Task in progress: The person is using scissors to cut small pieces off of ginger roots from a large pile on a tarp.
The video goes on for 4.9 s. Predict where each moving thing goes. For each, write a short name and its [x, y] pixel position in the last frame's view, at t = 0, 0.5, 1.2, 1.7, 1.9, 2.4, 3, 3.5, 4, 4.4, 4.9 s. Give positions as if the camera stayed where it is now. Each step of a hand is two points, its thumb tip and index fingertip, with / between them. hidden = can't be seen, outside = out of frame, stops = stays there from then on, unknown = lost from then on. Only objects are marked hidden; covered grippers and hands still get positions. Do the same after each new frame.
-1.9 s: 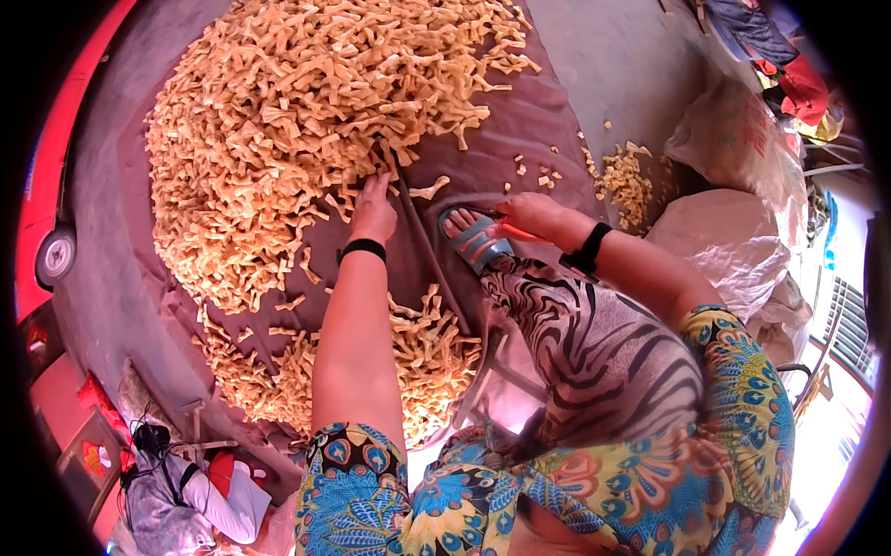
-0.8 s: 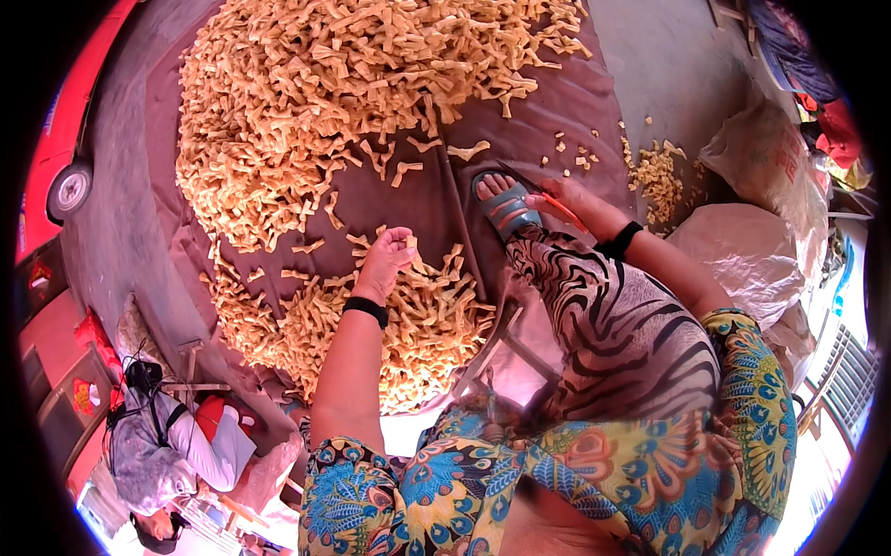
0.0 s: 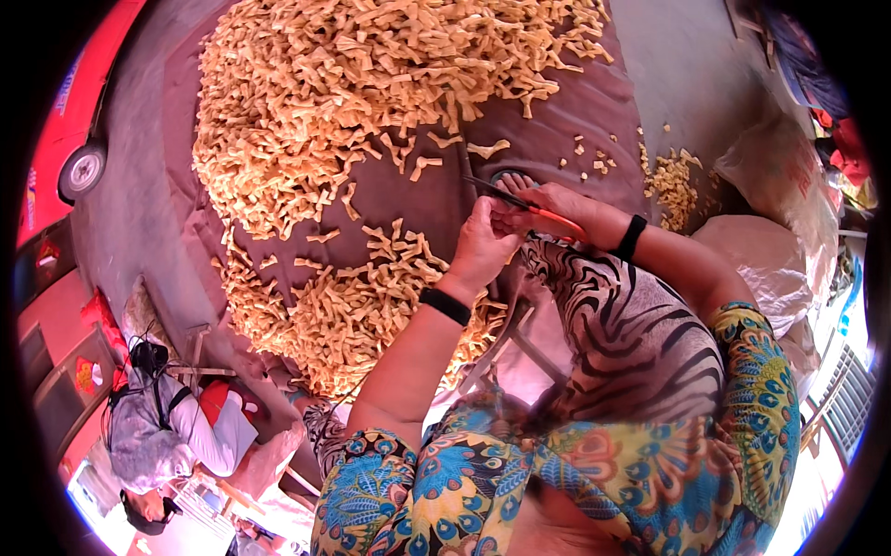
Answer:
orange-handled scissors: [532, 208] [538, 207] [533, 212] [549, 194] [554, 191] [565, 176] [566, 172] [570, 174] [573, 177] stops
pale yellow ginger piece: [507, 225] [500, 236] [492, 250] hidden hidden hidden hidden hidden hidden hidden hidden
handful of ginger pieces: hidden hidden hidden [402, 146] [430, 194] hidden hidden hidden hidden hidden hidden
bone-shaped ginger piece: [487, 149] [487, 149] [487, 149] [487, 149] [487, 149] [487, 149] [484, 187] hidden hidden hidden hidden
left hand: [523, 234]/[511, 214] [520, 219]/[522, 217] [491, 255]/[487, 251] [402, 163]/[408, 138] [415, 198]/[429, 190] [454, 162]/[462, 157] [479, 202]/[477, 195] [366, 214]/[361, 199] [410, 284]/[414, 282] [337, 247]/[340, 243] [333, 195]/[320, 171]
right hand: [516, 226]/[517, 209] [528, 228]/[520, 198] [525, 227]/[526, 213] [538, 203]/[548, 201] [546, 199]/[553, 200] [547, 180]/[548, 181] [546, 179]/[548, 181] [555, 177]/[557, 177] [555, 178]/[559, 179] [559, 180]/[561, 178] [563, 184]/[565, 184]

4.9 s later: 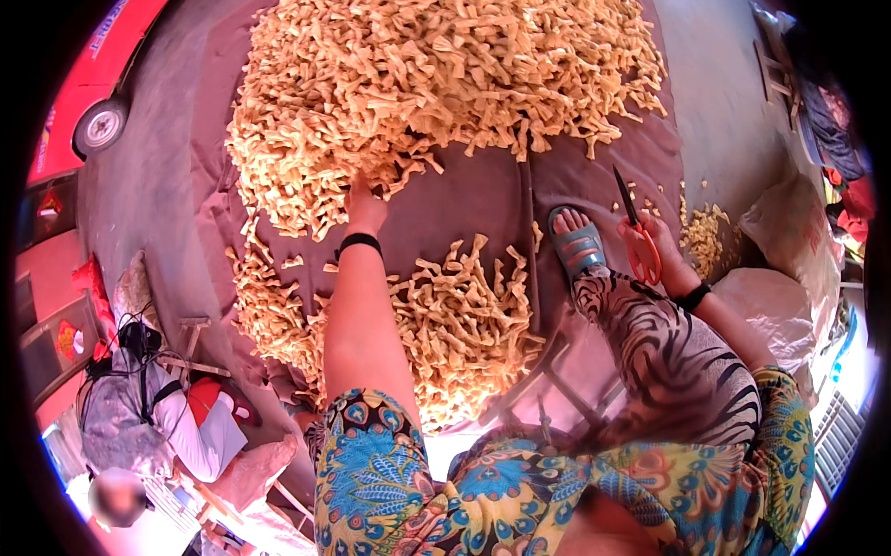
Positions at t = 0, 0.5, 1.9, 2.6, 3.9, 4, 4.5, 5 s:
orange-handled scissors: [636, 225] [635, 224] [633, 225] [635, 228] [731, 396] [739, 399] [747, 393] [743, 387]
few ginger pieces: hidden hidden hidden [446, 230] [751, 384] [754, 381] [780, 344] [767, 354]
left hand: [378, 201]/[368, 173] [370, 208]/[375, 189] [422, 269]/[422, 262] [452, 222]/[452, 226] [762, 379]/[746, 381] [767, 373]/[754, 374] [787, 344]/[785, 333] [777, 349]/[772, 339]
right hand: [622, 228]/[623, 228] [621, 227]/[624, 229] [618, 227]/[620, 227] [621, 234]/[622, 229] [734, 406]/[721, 388] [744, 405]/[730, 390] [757, 405]/[737, 377] [752, 395]/[734, 374]

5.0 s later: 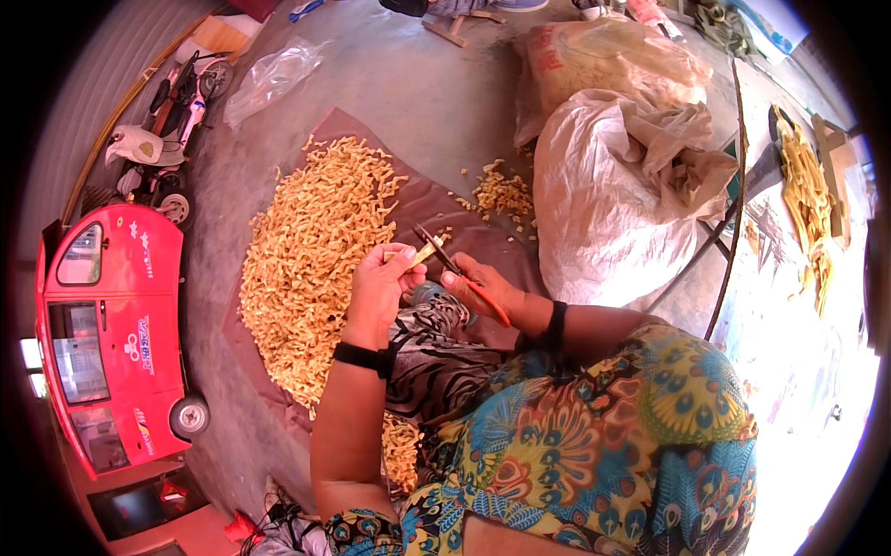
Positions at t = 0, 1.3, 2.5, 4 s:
orange-handled scissors: [462, 277] [394, 263] [391, 287] [425, 284]
pale yellow ginger piece: hidden hidden [370, 347] [396, 282]
left hand: [407, 249]/[407, 248] [381, 347]/[380, 339] [375, 351]/[374, 351] [389, 284]/[390, 282]
right hand: [443, 280]/[451, 279] [391, 274]/[399, 261] [387, 298]/[392, 284] [411, 294]/[421, 290]

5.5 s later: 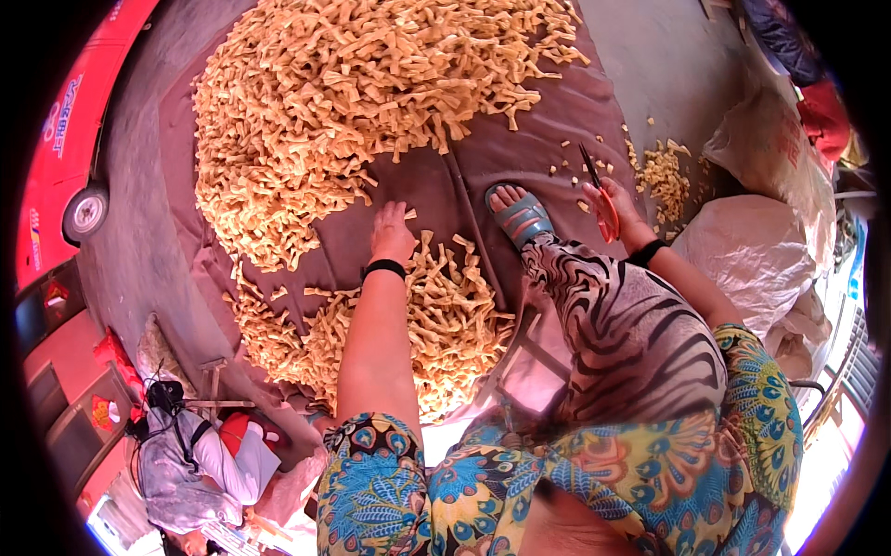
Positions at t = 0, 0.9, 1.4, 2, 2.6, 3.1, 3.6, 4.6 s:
orange-handled scissors: [600, 190] [525, 187] [518, 189] [498, 224] [502, 226] [505, 226] [502, 230] [514, 203]
pale yellow ginger piece: [408, 214] [408, 209] [431, 208] [480, 241] hidden hidden hidden [475, 228]
left hand: [396, 226]/[400, 205] [410, 222]/[401, 220] [428, 221]/[423, 219] [481, 229]/[488, 245] [483, 228]/[487, 254] [487, 232]/[492, 259] [472, 236]/[479, 264] [437, 221]/[471, 239]
right hand: [584, 183]/[591, 192] [513, 197]/[525, 183] [505, 200]/[511, 184] [491, 235]/[495, 218] [503, 240]/[500, 223] [505, 240]/[497, 227] [499, 244]/[489, 229] [496, 223]/[505, 230]

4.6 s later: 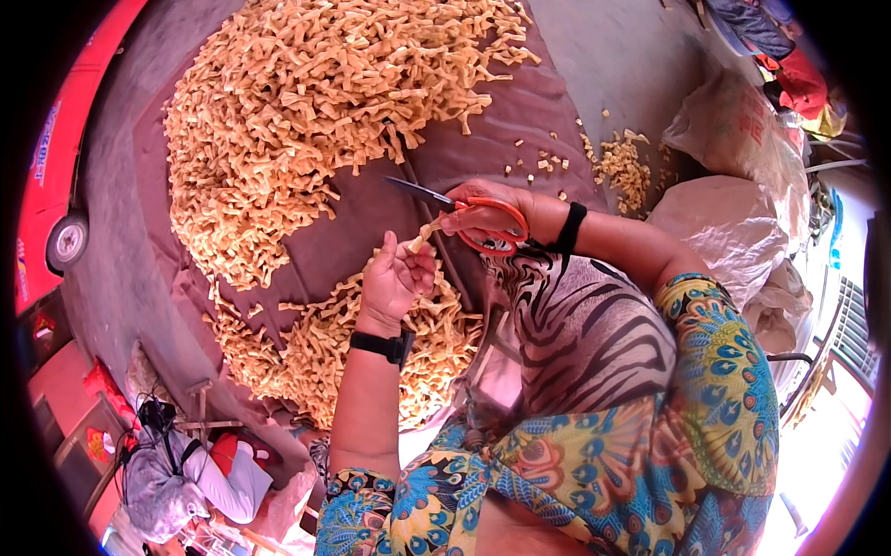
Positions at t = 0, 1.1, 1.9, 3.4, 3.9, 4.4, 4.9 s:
orange-handled scissors: [459, 207] [541, 221] [544, 202] [476, 175] [480, 176] [504, 162] [557, 223]
pale yellow ginger piece: [423, 235] [513, 193] hidden hidden hidden hidden hidden
pale yellow ginger piece: hidden hidden hidden [439, 209] [448, 215] [480, 193] [522, 191]
left hand: [391, 232]/[424, 246] [507, 192]/[507, 189] [382, 282]/[383, 287] [408, 217]/[412, 209] [429, 220]/[437, 212] [476, 199]/[474, 194] [510, 190]/[514, 191]
right hand: [444, 228]/[454, 234] [528, 231]/[530, 222] [532, 202]/[537, 205] [463, 199]/[457, 192] [468, 198]/[463, 193] [490, 183]/[488, 176] [545, 234]/[537, 222]

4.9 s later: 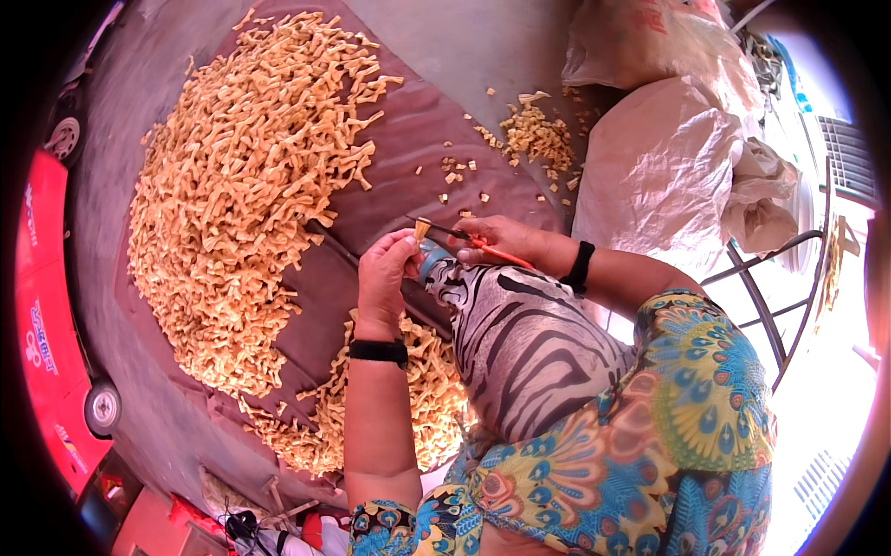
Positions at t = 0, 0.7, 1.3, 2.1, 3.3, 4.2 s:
orange-handled scissors: [472, 240] [494, 242] [479, 230] [478, 237] [491, 231] [461, 224]
pale yellow ginger piece: [420, 231] [450, 223] [383, 233] [412, 214] hidden hidden
left hand: [408, 238]/[415, 233] [439, 229]/[445, 227] [374, 227]/[374, 215] [392, 229]/[388, 228] [369, 340]/[368, 336] [340, 310]/[341, 302]
right hand: [461, 259]/[455, 247] [479, 254]/[485, 251] [464, 245]/[467, 243] [459, 247]/[460, 244] [475, 242]/[488, 244] [443, 234]/[456, 234]

